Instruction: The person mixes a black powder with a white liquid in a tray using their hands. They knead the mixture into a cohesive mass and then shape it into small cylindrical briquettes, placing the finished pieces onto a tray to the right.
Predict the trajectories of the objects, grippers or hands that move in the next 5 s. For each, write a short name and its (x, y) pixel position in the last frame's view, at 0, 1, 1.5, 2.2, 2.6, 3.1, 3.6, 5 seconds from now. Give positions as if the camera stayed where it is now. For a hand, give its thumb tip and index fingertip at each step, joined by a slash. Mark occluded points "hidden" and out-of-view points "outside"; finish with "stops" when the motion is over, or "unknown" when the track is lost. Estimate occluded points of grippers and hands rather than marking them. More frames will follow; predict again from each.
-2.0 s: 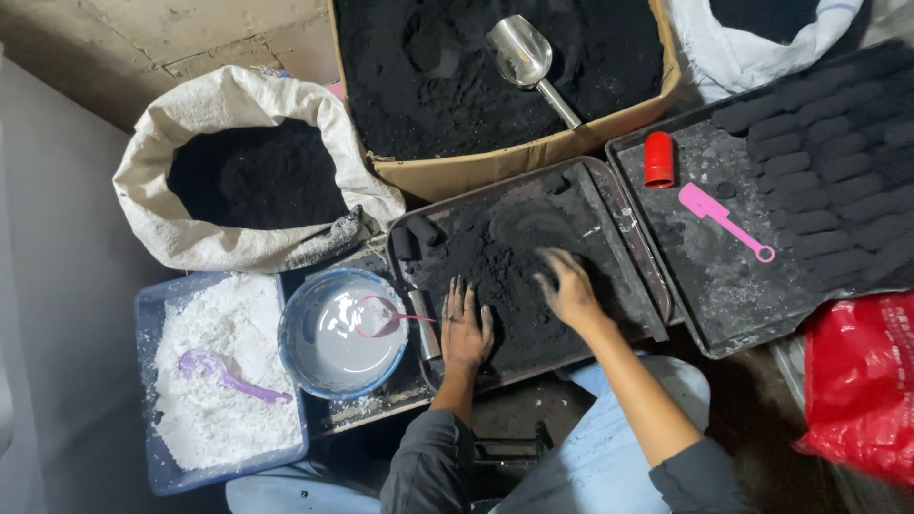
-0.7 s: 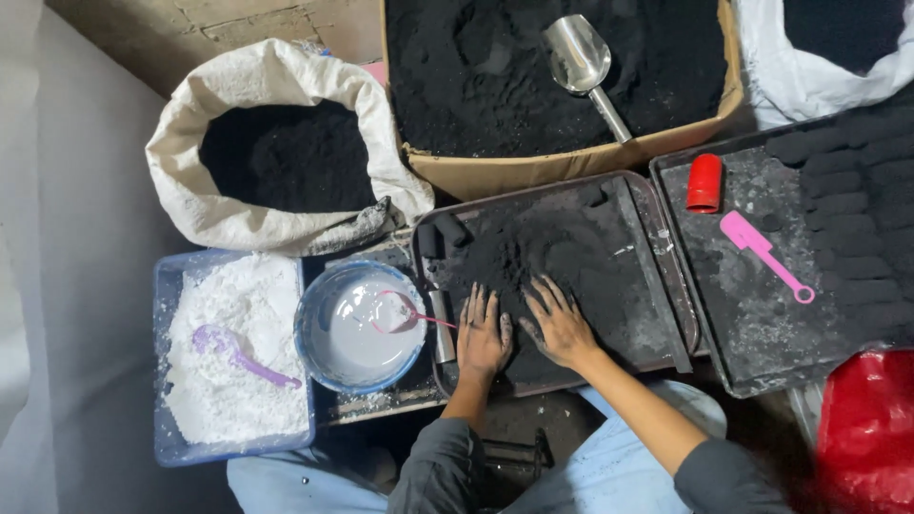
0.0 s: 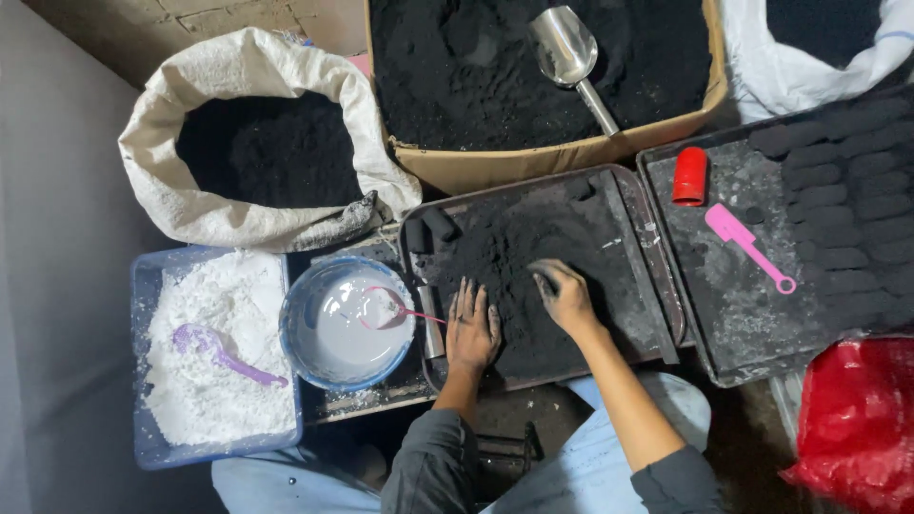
left hand: (494, 308)/(484, 289) (491, 309)/(483, 292) (490, 305)/(481, 288) (490, 314)/(481, 297) (489, 313)/(479, 298) (489, 314)/(477, 295) (483, 305)/(460, 287) (503, 297)/(480, 259)
right hand: (534, 273)/(530, 266) (507, 275)/(508, 255) (488, 243)/(483, 214) (499, 286)/(501, 269) (554, 253)/(559, 231) (487, 284)/(490, 271) (516, 294)/(517, 265) (520, 288)/(519, 271)

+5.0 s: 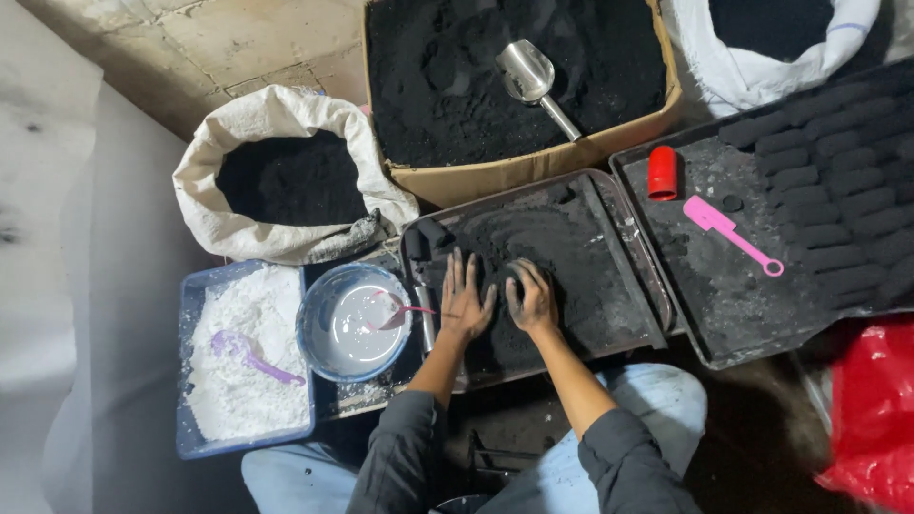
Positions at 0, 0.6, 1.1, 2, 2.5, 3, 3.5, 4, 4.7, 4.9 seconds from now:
black cylindrical briquette: (434, 233) (434, 233) (429, 228) (758, 247) (860, 283) (808, 157) (811, 150) hidden hidden hidden
black cylindrical briquette: (416, 246) (416, 246) (416, 246) (416, 246) (416, 246) (416, 246) (416, 246) (416, 246) (456, 225) (585, 199)
left hand: (494, 287)/(472, 255) (495, 277)/(477, 254) (489, 295)/(473, 269) (483, 278)/(476, 265) (482, 277)/(477, 262) (480, 284)/(477, 264) (485, 284)/(483, 264) (491, 291)/(480, 270) stops
right hand: (509, 278)/(509, 264) (497, 250)/(501, 244) (417, 237)/(436, 218) (718, 219)/(735, 228) (832, 250)/(849, 273) (794, 138)/(826, 164) (795, 132)/(855, 168) (434, 230)/(446, 225) (435, 223)/(447, 225) (560, 183)/(573, 190)

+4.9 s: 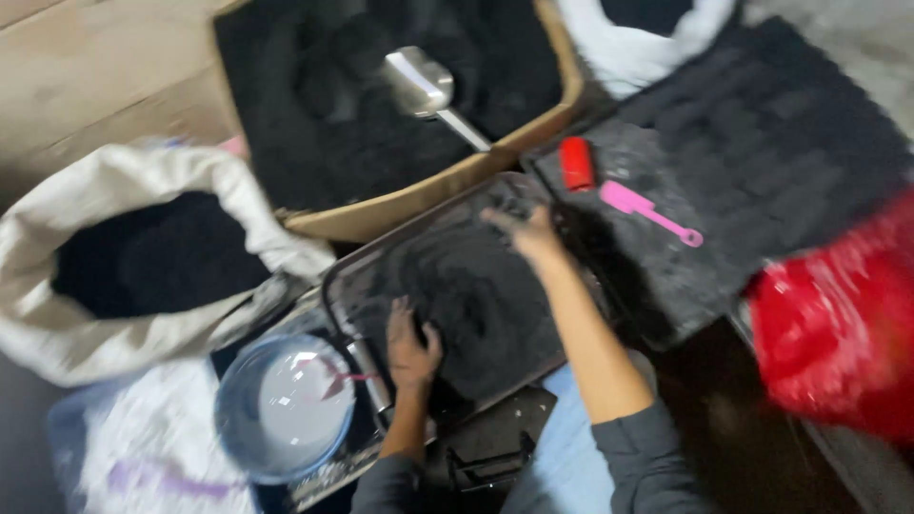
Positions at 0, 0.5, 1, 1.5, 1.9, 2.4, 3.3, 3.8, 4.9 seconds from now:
black powder mixture: (460, 314) (460, 314) (460, 314) (439, 301) (446, 300) (451, 297) (446, 305) (447, 298) (461, 325)
black cylindrical briquette: (514, 211) (731, 145) (724, 136) hidden hidden hidden hidden hidden hidden
left hand: (426, 324)/(414, 307) (427, 319)/(418, 301) (430, 318)/(421, 299) (410, 349)/(390, 325) (434, 297)/(419, 269) (430, 287)/(434, 287) (425, 302)/(417, 287) (427, 307)/(419, 283) (452, 363)/(424, 314)
right hand: (485, 200)/(500, 202) (709, 137)/(731, 135) (718, 121)/(728, 137) (443, 348)/(463, 288) (446, 303)/(441, 293) (439, 296)/(442, 285) (435, 321)/(418, 286) (442, 286)/(438, 282) (501, 377)/(465, 305)

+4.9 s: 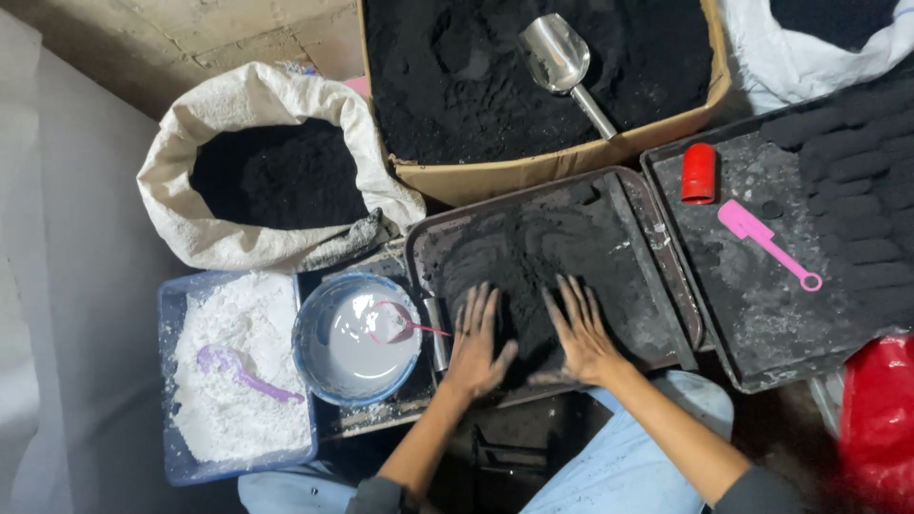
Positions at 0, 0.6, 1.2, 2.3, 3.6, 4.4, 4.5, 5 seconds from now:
black powder mixture: (526, 311) (527, 299) (517, 288) (525, 306) (526, 288) (520, 300) stops
left hand: (518, 345)/(498, 292) (552, 322)/(513, 256) (533, 299)/(528, 279) (517, 298)/(513, 270) (515, 269)/(505, 277) (499, 310)/(485, 284) stops
right hand: (558, 371)/(541, 291) (523, 321)/(517, 271) (528, 305)/(522, 277) (522, 313)/(517, 277) (538, 253)/(535, 246) (480, 267)/(474, 248) (482, 281)/(478, 268) (513, 305)/(504, 279)

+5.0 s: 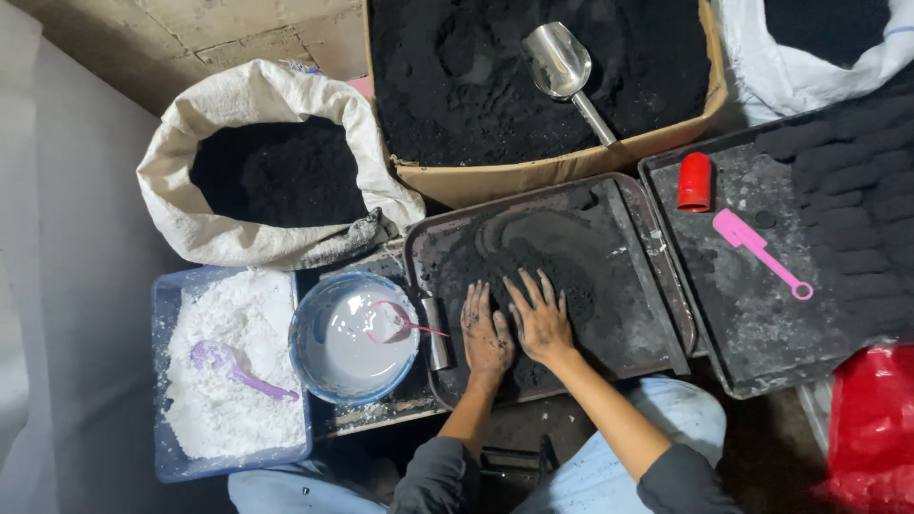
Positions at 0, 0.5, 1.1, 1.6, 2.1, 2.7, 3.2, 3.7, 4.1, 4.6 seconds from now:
small black lump: (581, 198) (585, 204) (572, 273) (555, 274) hidden hidden hidden hidden hidden hidden
right hand: (513, 307)/(505, 281) (568, 209)/(606, 193) (560, 259)/(556, 280) (536, 266)/(541, 270) (543, 272)/(555, 269) (505, 300)/(508, 261) (508, 308)/(503, 274) (512, 282)/(507, 275) (554, 287)/(565, 254) (502, 316)/(502, 282)

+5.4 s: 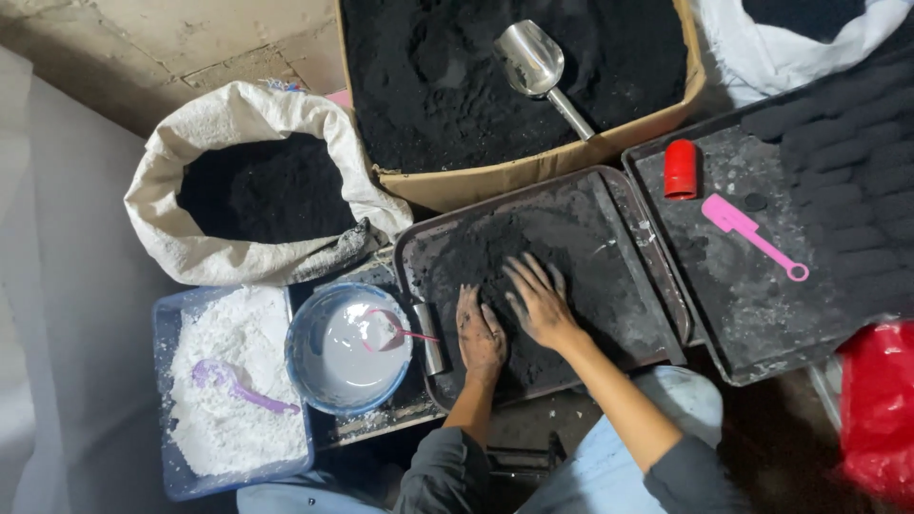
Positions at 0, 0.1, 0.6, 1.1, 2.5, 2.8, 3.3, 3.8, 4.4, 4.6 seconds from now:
black powder mixture: (511, 288) (516, 290) (513, 280) (509, 283) (486, 291) (491, 287) (492, 288) (506, 286) stops
left hand: (483, 306)/(478, 285) (486, 301)/(471, 279) (502, 277)/(502, 257) (499, 282)/(494, 257) (486, 318)/(477, 295) (486, 316)/(477, 296) (488, 314)/(480, 296) (495, 321)/(484, 303) (490, 312)/(480, 294) (489, 312)/(479, 295)
right hand: (509, 294)/(504, 271) (533, 297)/(538, 264) (520, 290)/(513, 266) (507, 273)/(509, 254) (486, 262)/(486, 246) (477, 257)/(475, 253) (459, 264)/(467, 253) (440, 277)/(437, 269) (483, 249)/(481, 243) (494, 256)/(495, 251)

